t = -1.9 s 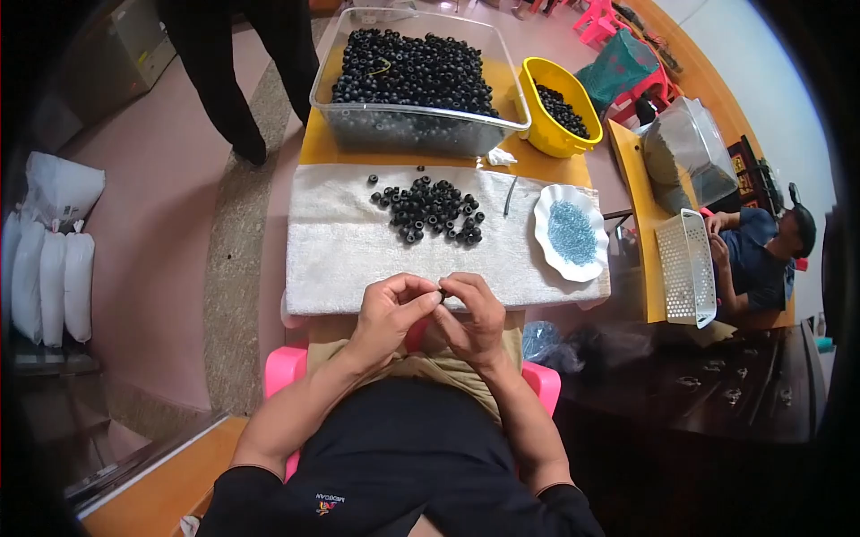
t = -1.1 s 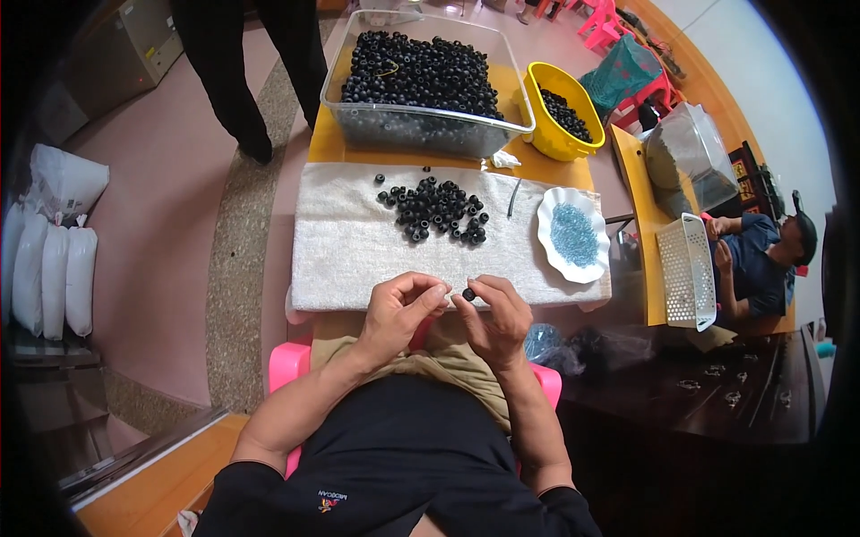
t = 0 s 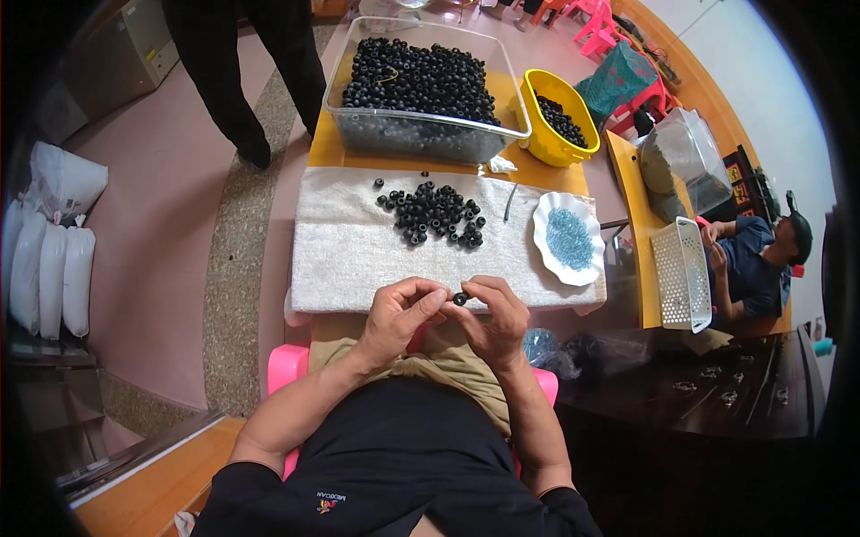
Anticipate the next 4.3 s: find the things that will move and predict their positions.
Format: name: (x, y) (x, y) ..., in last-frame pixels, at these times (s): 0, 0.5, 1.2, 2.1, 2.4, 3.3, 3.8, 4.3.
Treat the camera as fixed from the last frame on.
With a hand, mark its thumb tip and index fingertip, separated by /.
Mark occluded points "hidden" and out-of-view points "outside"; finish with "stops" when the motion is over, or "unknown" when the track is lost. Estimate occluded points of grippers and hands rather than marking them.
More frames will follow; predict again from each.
black bead: (460, 298) (449, 300) (450, 298) (456, 308) (500, 274) hidden hidden hidden
black bead: hidden hidden hidden hidden hidden hidden (485, 244) (477, 269)
left hand: (438, 296)/(446, 296) (440, 303)/(444, 295) (439, 299)/(442, 291) (445, 313)/(445, 308) (444, 315)/(445, 309) (442, 315)/(444, 310) (444, 318)/(446, 313) (441, 307)/(444, 300)
right hand: (452, 305)/(469, 286) (444, 315)/(455, 292) (444, 314)/(456, 292) (453, 317)/(463, 300) (493, 282)/(506, 265) (501, 227)/(503, 217) (489, 250)/(490, 238) (478, 277)/(479, 264)

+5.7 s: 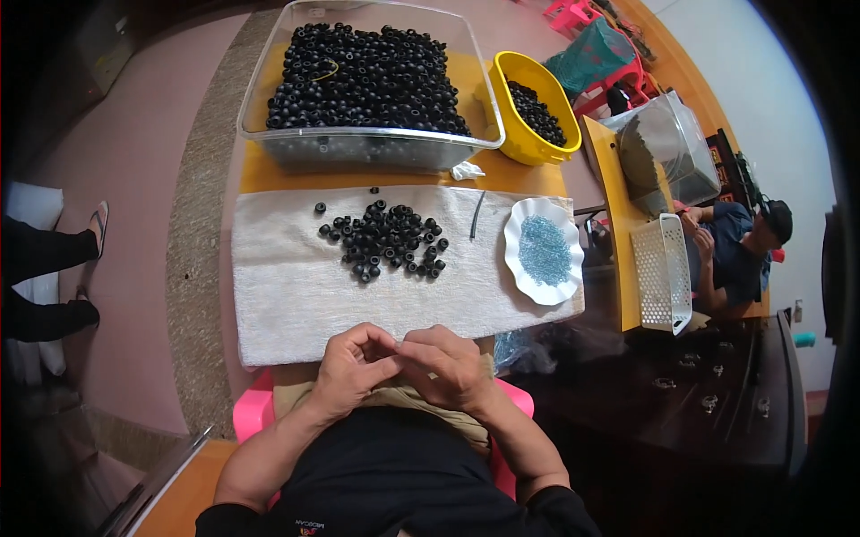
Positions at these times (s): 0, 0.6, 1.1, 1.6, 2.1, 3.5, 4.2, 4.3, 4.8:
left hand: (399, 361)/(394, 346) (404, 364)/(399, 352) (405, 365)/(404, 355) (410, 370)/(409, 359) (412, 370)/(411, 360) (410, 364)/(411, 354) stops
right hand: (405, 362)/(400, 345) (407, 368)/(405, 352) (533, 264)/(532, 255) (534, 259)/(525, 252) (529, 255)/(524, 253) (543, 243)/(540, 238) (422, 353)/(417, 346) (421, 354)/(415, 348) (419, 357)/(414, 355)

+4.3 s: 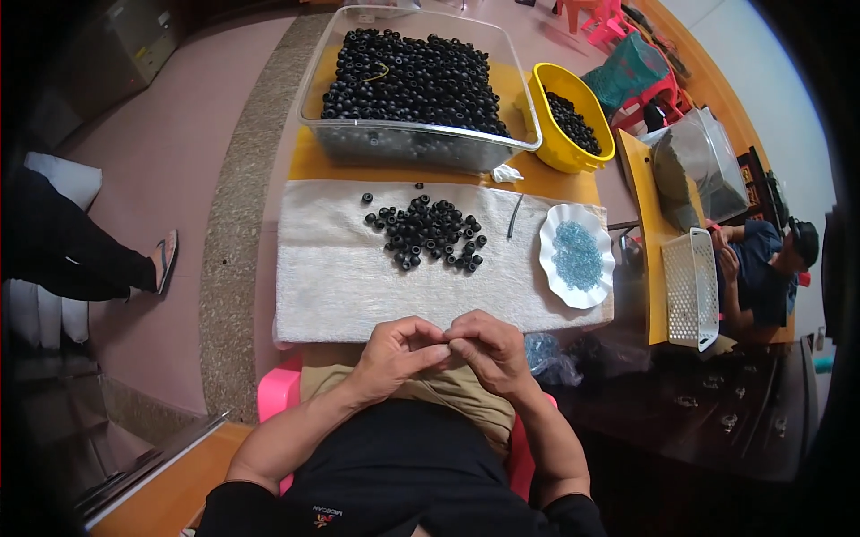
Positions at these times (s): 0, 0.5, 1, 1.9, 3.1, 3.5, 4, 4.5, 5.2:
right hand: (454, 343)/(449, 337) (452, 346)/(446, 344) (449, 342)/(447, 347) (436, 346)/(441, 333) (508, 140)/(507, 129) (453, 146)/(438, 142) (460, 100)/(452, 93) (455, 269)/(450, 252) (437, 255)/(423, 230)

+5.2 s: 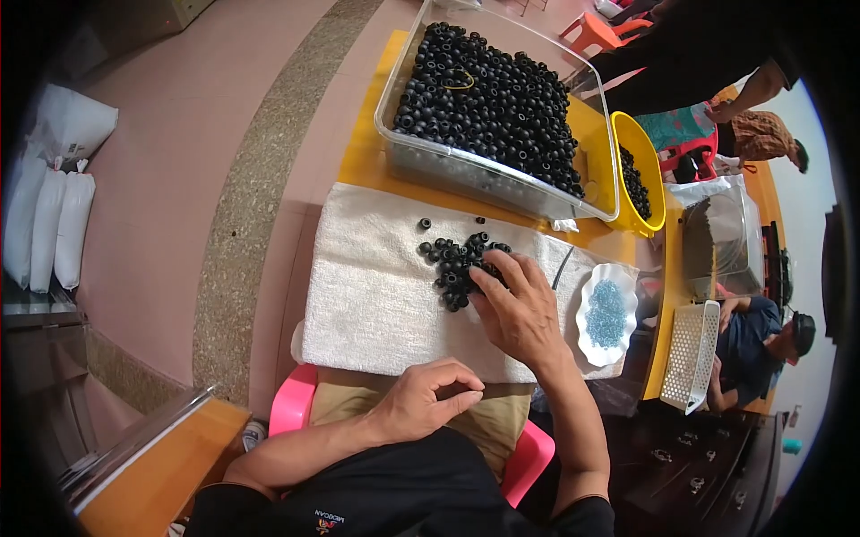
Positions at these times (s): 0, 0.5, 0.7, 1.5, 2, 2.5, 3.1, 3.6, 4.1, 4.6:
left hand: (476, 394)/(478, 387) (477, 394)/(479, 386) (477, 392)/(479, 385) (477, 391)/(478, 385) (478, 393)/(477, 386) (479, 394)/(478, 387) (475, 389)/(475, 382) (464, 378)/(464, 371) stops
right hand: (484, 296)/(479, 270) (471, 294)/(469, 270) (465, 301)/(464, 277) (465, 286)/(465, 270) (463, 257)/(456, 242) (466, 257)/(457, 248) (479, 255)/(471, 246) (494, 324)/(497, 318) (487, 372)/(480, 366) (481, 369)/(474, 358)

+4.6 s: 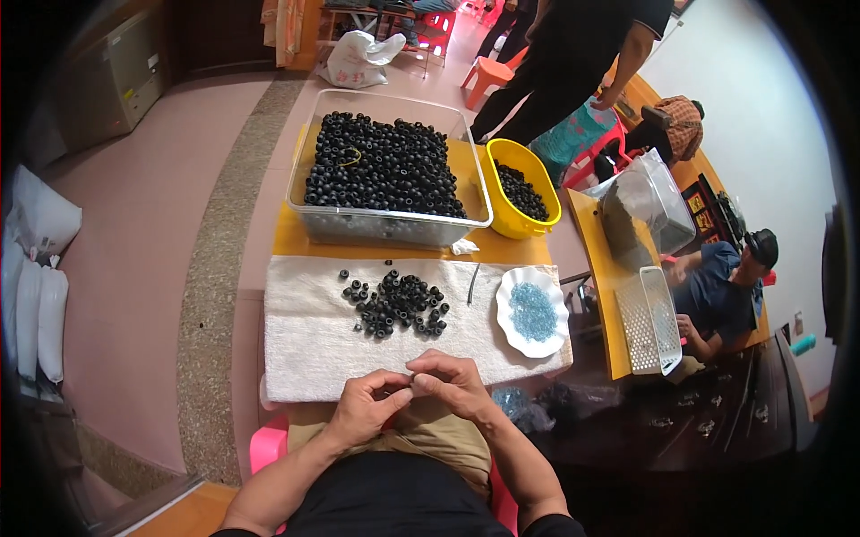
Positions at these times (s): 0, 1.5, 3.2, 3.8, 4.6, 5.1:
right hand: (418, 381)/(410, 373) (416, 377)/(414, 369) (422, 400)/(421, 393) (425, 408)/(424, 400) (421, 395)/(415, 384) (415, 403)/(414, 381)

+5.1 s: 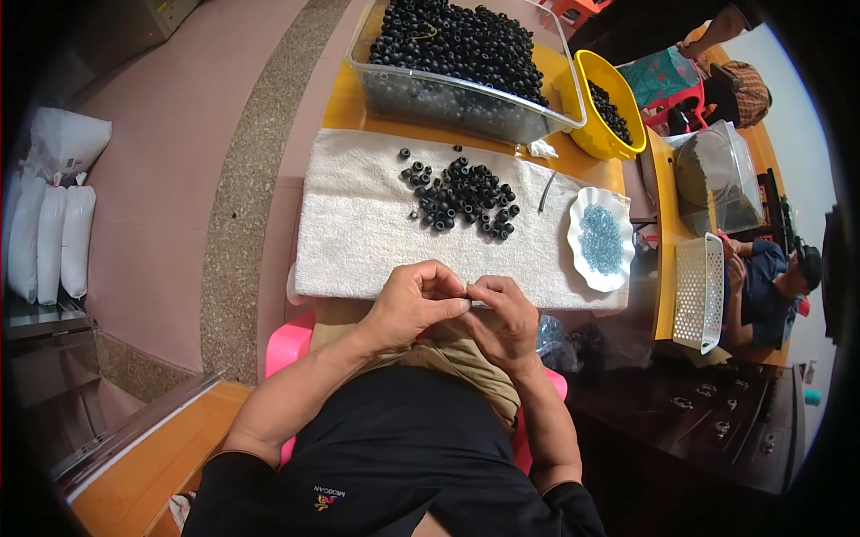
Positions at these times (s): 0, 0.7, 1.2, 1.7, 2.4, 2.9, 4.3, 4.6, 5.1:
right hand: (465, 315)/(471, 288) (457, 312)/(468, 288) (469, 305)/(481, 282) (467, 307)/(478, 285) (464, 302)/(482, 276) (465, 304)/(485, 277) (468, 313)/(477, 295) (467, 312)/(478, 289) (468, 324)/(470, 301)

